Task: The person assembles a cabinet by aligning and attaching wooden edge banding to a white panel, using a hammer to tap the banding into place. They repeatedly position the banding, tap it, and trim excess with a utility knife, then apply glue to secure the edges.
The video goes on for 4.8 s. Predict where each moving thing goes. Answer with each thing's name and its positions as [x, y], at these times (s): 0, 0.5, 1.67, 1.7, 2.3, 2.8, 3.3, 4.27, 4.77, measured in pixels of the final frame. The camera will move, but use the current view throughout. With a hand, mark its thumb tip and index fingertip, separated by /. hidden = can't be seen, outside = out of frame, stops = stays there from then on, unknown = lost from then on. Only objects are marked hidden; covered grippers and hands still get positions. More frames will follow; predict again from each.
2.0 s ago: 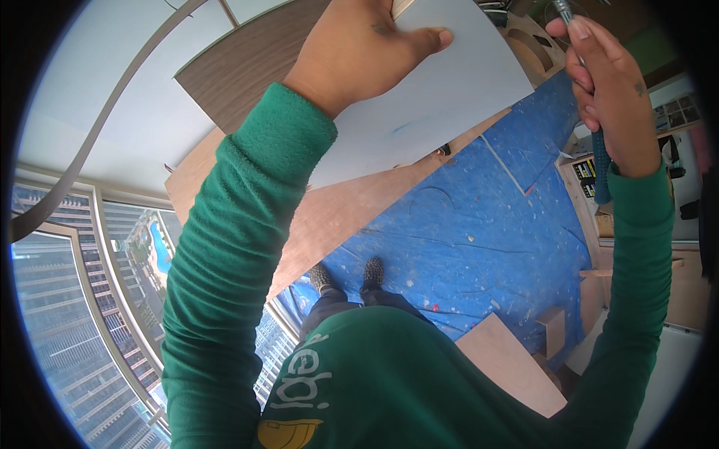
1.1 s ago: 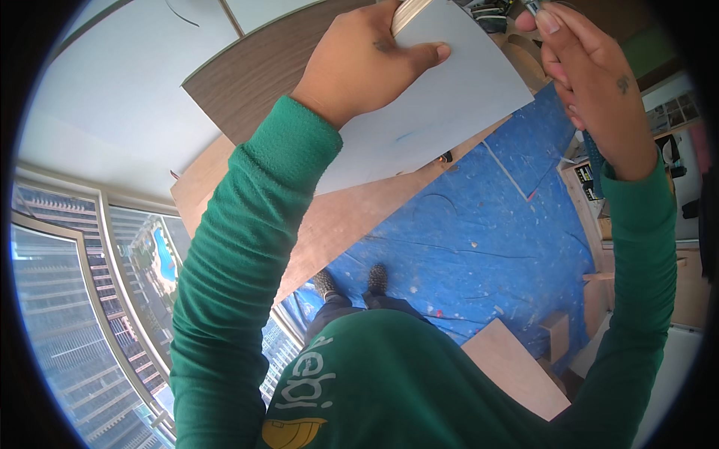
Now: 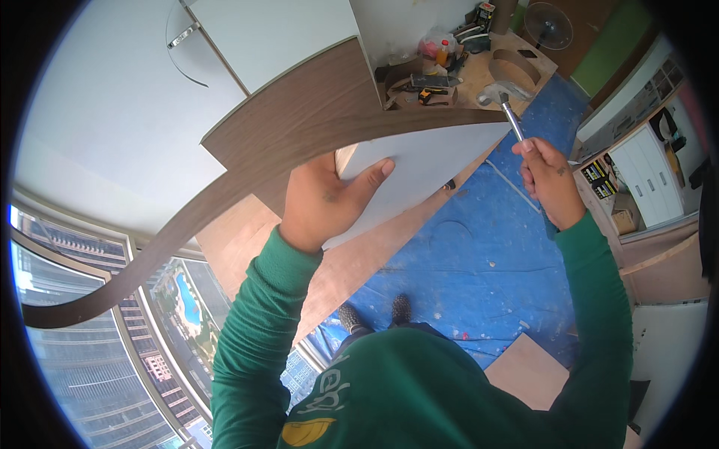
white cabinet door panel: [410, 168] [425, 199] [383, 222] [385, 220] [392, 197] [400, 168] [391, 166] [280, 34] outside
claw hammer: [519, 135] [502, 145] [451, 164] [460, 154] [404, 178] [530, 128] [471, 158] [475, 160] [477, 161]
wood-grain edge banding strip: [169, 241] [180, 320] [177, 358] [177, 357] [170, 324] [190, 269] [212, 236] [209, 373] [301, 329]
left hand: [389, 164]/[371, 143] [401, 219]/[394, 197] [373, 239]/[368, 226] [370, 238]/[366, 225] [364, 214]/[354, 201] [332, 213]/[305, 179] [308, 224]/[258, 211] [183, 258]/[210, 204] unknown
right hand: [525, 135]/[513, 148] [507, 162]/[513, 174] [439, 195]/[458, 203] [449, 182]/[465, 189] [434, 217]/[446, 217] [526, 133]/[527, 146] [473, 167]/[477, 164] unknown

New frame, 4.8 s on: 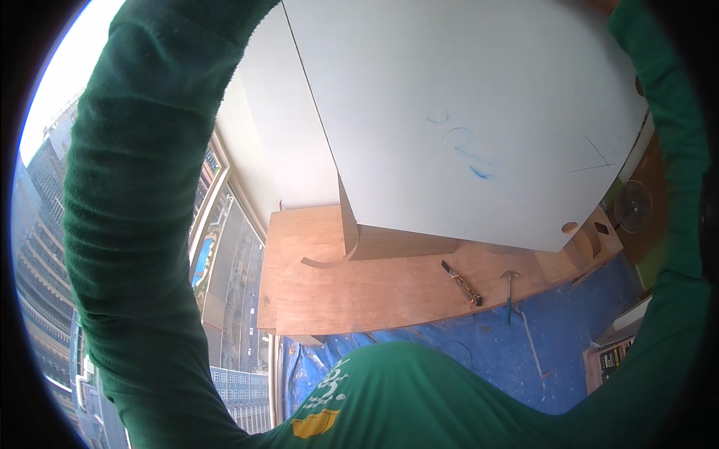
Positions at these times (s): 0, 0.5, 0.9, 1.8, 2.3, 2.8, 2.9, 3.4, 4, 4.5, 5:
white cabinet door panel: [472, 123] [500, 150] [554, 149] [451, 143] [360, 258] [356, 275] [359, 268] [413, 252] stops
black and orange utility knife: [463, 284] [463, 284] [463, 284] [463, 284] [463, 284] [463, 284] [463, 284] [454, 284] [455, 335] [422, 319] [420, 317]
wood-grain edge banding strip: [335, 262] [407, 294] [461, 269] [477, 252] [480, 248] [478, 262] [475, 263] [464, 289] stops
left hand: outside [531, 77]/[501, 34] [532, 100]/[521, 62] [344, 178]/[335, 158] [291, 284]/[287, 272] [290, 297]/[281, 281] [302, 317]/[295, 302] [389, 255]/[401, 233] [385, 250]/[397, 231] stops
right hand: outside [547, 76]/[550, 46] [610, 234]/[598, 225] [538, 165]/[534, 153] [421, 252]/[421, 241] [411, 271]/[415, 259] [410, 272]/[414, 260] [458, 302]/[466, 292] [455, 342]/[451, 351] [421, 326]/[420, 332] [420, 323]/[419, 332]

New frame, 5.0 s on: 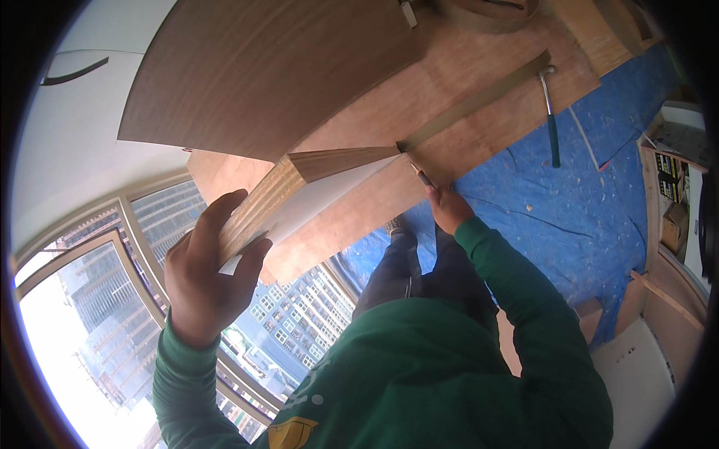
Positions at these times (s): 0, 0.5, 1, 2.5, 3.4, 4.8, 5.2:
white cabinet door panel: [303, 193] [305, 191] [303, 189] [309, 188] [315, 207] [318, 215] [317, 205]
black and orange utility knife: [425, 178] [427, 183] [434, 191] [432, 188] [426, 184] [424, 179] [436, 187]
left hand: [256, 242]/[238, 193] [257, 243]/[239, 190] [257, 246]/[241, 191] [263, 253]/[244, 196] [263, 258]/[242, 201] [264, 259]/[240, 198] [254, 248]/[242, 192]
right hand: [429, 186]/[435, 190] [431, 191]/[438, 198] [439, 201]/[450, 212] [438, 197]/[447, 210] [433, 195]/[444, 206] [434, 194]/[444, 204] [444, 202]/[453, 216]

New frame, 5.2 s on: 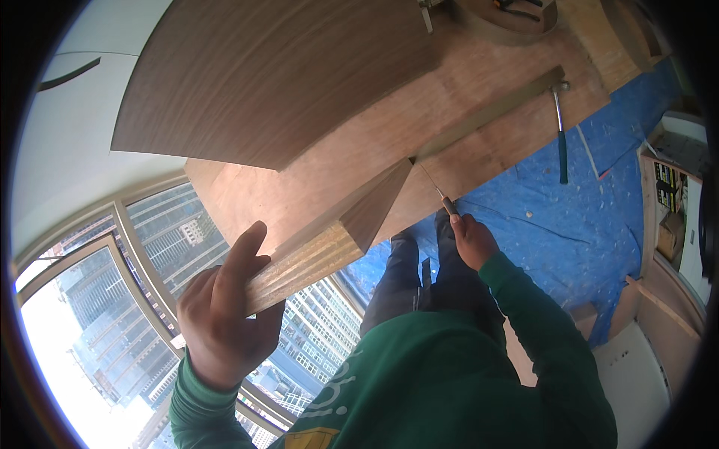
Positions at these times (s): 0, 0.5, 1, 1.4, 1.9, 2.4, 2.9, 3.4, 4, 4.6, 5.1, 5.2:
white cabinet door panel: [337, 236] [334, 235] [335, 229] [331, 226] [321, 227] [318, 238] [251, 323] [244, 363] [247, 367] [241, 358] [232, 356] [234, 355]
black and orange utility knife: [447, 203] [434, 193] [440, 202] [449, 197] [465, 121] [485, 130] stops
left hand: [269, 279]/[257, 225] [268, 279]/[254, 224] [272, 284]/[256, 226] [272, 284]/[251, 225] [274, 282]/[248, 227] [270, 303]/[248, 276] [184, 392]/[156, 378] [189, 390]/[168, 372] [193, 394]/[169, 376] [178, 377]/[153, 355] [182, 369]/[159, 347] [187, 367]/[164, 345]
right hand: [452, 215]/[459, 229] [437, 201]/[446, 213] [445, 211]/[455, 220] [455, 205]/[462, 218] [471, 139]/[485, 131] [431, 197]/[435, 183] [422, 203]/[416, 139] [423, 327]/[459, 204] [443, 310]/[470, 163] [462, 288]/[494, 112] [412, 320]/[468, 75] [389, 341]/[453, 80]

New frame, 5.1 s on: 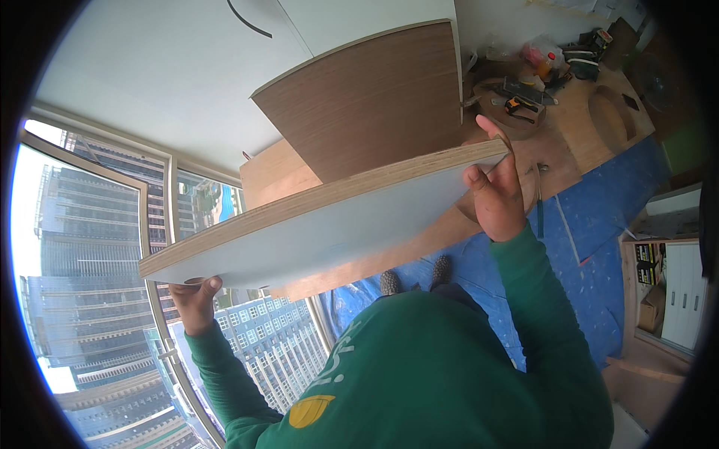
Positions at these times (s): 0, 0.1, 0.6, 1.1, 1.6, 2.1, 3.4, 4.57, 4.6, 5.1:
white cabinet door panel: [331, 230] [333, 231] [326, 236] [303, 223] [349, 217] [342, 222] [190, 219] [227, 144] [228, 143] [228, 127]
left hand: [214, 280]/[197, 256] [218, 283]/[201, 259] [242, 283]/[227, 259] [248, 263]/[215, 228] [340, 225]/[334, 199] [365, 203]/[347, 187] [168, 244]/[160, 252] [221, 124]/[216, 121] [221, 123]/[217, 120] [220, 106]/[218, 94]
right hand: [465, 168]/[479, 119] [460, 168]/[476, 118] [469, 160]/[480, 106] [463, 192]/[454, 185] [466, 252]/[472, 241] [474, 245]/[477, 247] [442, 225]/[450, 207] [459, 267]/[470, 254] [458, 267]/[470, 254] [441, 258]/[453, 243]

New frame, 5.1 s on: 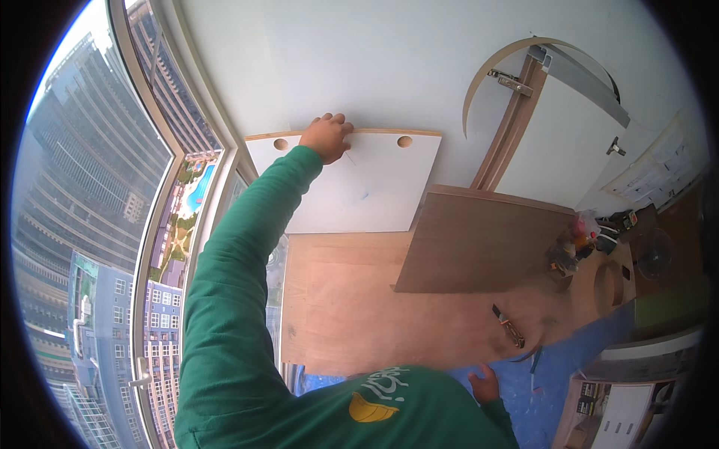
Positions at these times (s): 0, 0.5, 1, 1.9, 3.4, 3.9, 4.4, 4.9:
white cabinet door panel: [354, 185] [364, 178] [393, 207] stops
wood-grain edge banding strip: [517, 45] [517, 45] [551, 37] [687, 305] [573, 416] [580, 387] [568, 399] [574, 402]
left hand: [345, 146]/[347, 131] [364, 132]/[366, 114] [533, 46]/[519, 35] [627, 371]/[627, 356] [615, 374]/[604, 356] [576, 408]/[568, 368] [581, 396]/[571, 373] [539, 417]/[544, 397]
right hand: [468, 377]/[477, 367] [459, 383]/[470, 375] [462, 395]/[473, 388] [673, 345]/[674, 318] [599, 391]/[581, 404] [584, 396]/[573, 401] [597, 378]/[581, 371] [616, 383]/[607, 370]

